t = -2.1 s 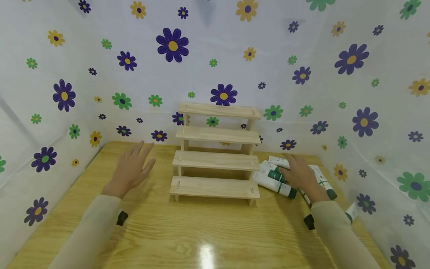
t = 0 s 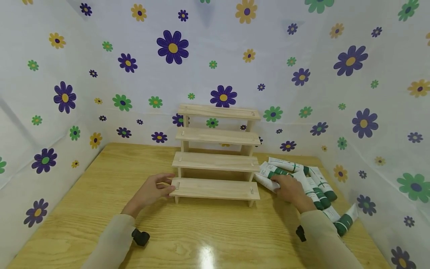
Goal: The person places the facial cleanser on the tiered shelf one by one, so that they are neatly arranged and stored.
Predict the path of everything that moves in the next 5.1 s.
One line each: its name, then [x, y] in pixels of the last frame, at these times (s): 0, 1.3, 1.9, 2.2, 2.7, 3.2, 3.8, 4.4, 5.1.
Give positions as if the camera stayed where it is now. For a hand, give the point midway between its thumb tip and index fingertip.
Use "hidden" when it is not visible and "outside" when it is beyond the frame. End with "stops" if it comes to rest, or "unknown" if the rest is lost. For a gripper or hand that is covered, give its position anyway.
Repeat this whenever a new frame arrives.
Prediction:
tall white cleanser tube with green cap: [272, 185] [275, 179] [280, 161] [281, 155] [281, 146] [279, 138] [273, 132] [265, 124] [257, 117]
right hand: [272, 184] [274, 177] [280, 160] [282, 155] [282, 145] [280, 137] [274, 129] [266, 122] [258, 115]

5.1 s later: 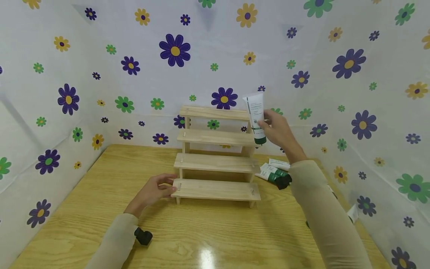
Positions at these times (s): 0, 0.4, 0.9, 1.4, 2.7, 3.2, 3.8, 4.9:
tall white cleanser tube with green cap: [257, 119] [255, 115] [249, 112] [245, 108] [232, 98] [226, 97] [220, 95] [209, 94]
right hand: [259, 117] [256, 114] [251, 111] [246, 107] [234, 98] [228, 97] [223, 95] [212, 95]

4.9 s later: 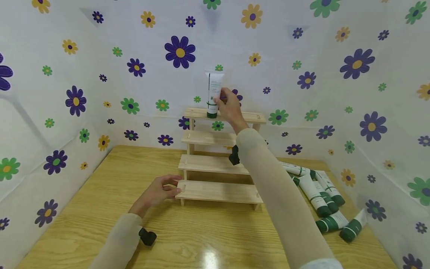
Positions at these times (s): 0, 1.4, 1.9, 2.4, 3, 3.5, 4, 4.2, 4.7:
right hand: [217, 96] [213, 94] [213, 93] [216, 94] [238, 101] [262, 119] [273, 142] [274, 152] [275, 168]

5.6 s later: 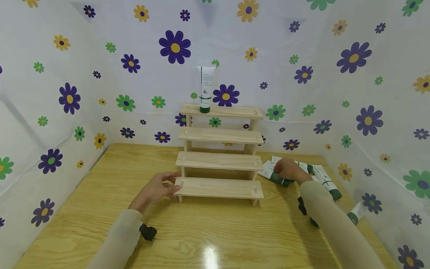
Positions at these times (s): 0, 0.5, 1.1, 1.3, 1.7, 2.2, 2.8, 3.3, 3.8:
short white and green cleanser tube: [273, 175] [274, 176] [275, 175] [277, 170] [280, 160] [279, 146] [274, 131] [270, 129] [267, 130]
right hand: [274, 173] [274, 176] [276, 175] [278, 170] [280, 160] [279, 148] [275, 132] [271, 130] [269, 131]

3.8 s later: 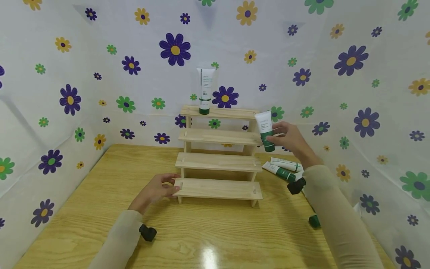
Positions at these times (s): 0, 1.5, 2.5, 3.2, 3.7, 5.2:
short white and green cleanser tube: [266, 132] [248, 106] [235, 99] [232, 98] stops
right hand: [268, 132] [251, 108] [238, 102] [235, 100] [234, 99] [263, 110]

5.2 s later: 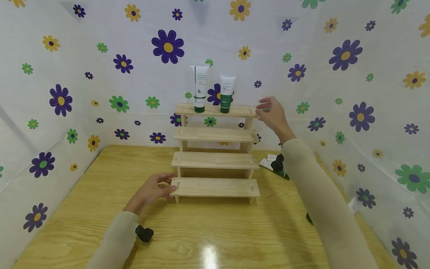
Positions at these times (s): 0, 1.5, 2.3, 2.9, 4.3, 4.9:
short white and green cleanser tube: [273, 168] [273, 168] [273, 168] [275, 167] [274, 167] [277, 157]
right hand: [258, 107] [277, 156] [281, 165] [281, 169] [278, 170] [280, 162]

